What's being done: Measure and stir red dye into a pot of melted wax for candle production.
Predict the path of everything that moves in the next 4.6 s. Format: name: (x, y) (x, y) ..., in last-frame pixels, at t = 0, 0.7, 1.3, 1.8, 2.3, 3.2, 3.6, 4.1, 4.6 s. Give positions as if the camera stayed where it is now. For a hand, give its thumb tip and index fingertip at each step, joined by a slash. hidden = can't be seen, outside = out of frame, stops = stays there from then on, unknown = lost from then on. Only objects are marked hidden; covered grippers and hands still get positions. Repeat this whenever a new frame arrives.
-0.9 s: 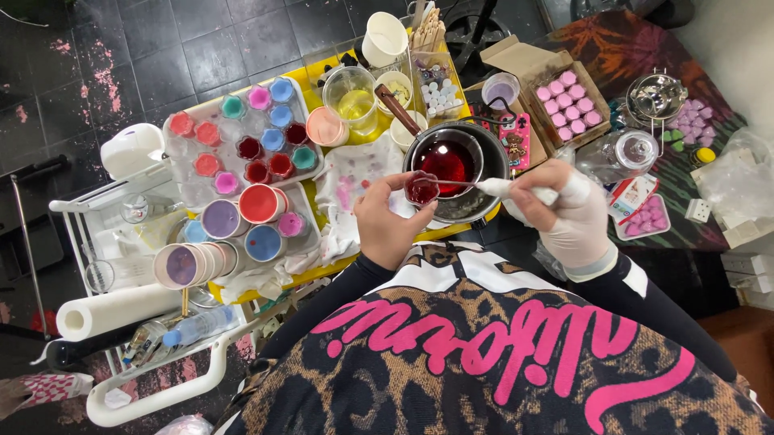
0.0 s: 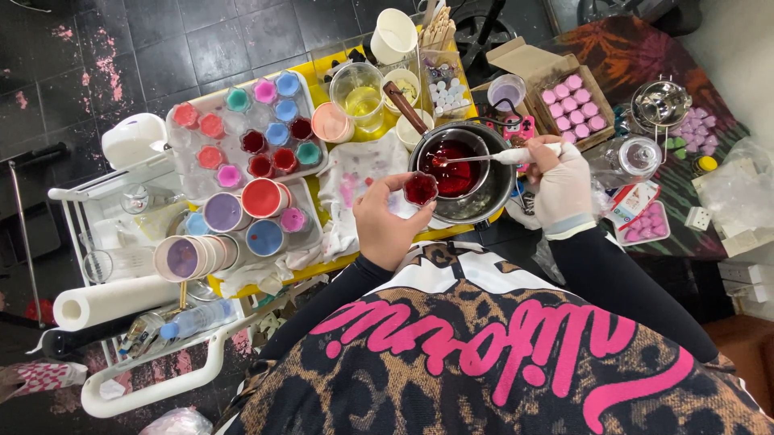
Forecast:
metal spoon with white handle: (498, 157) (496, 183) (488, 163) (507, 152) (498, 183) (491, 167) (510, 163) (496, 193) (494, 162)
right hand: (535, 142)/(535, 143) (528, 194)/(534, 190) (513, 154)/(512, 151) (550, 139)/(548, 140) (531, 191)/(534, 184) (524, 153)/(524, 153) (557, 151)/(556, 149) (528, 206)/(537, 205) (516, 155)/(517, 151)

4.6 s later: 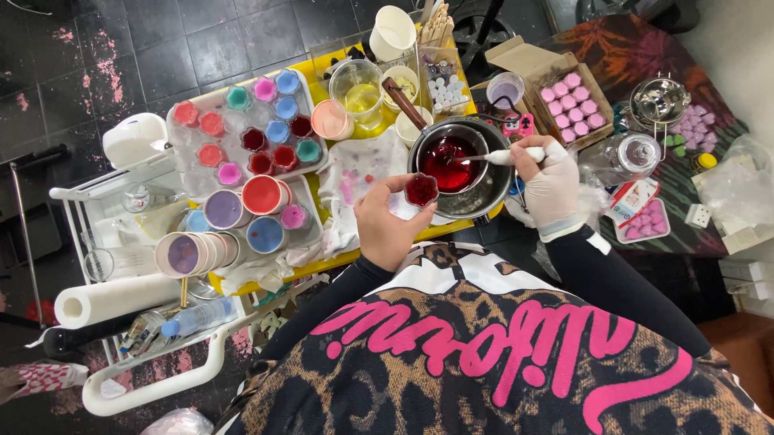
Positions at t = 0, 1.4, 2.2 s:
metal spoon with white handle: (493, 157) (505, 156) (512, 160)
right hand: (516, 150)/(517, 146) (530, 160)/(533, 156) (558, 147)/(557, 144)

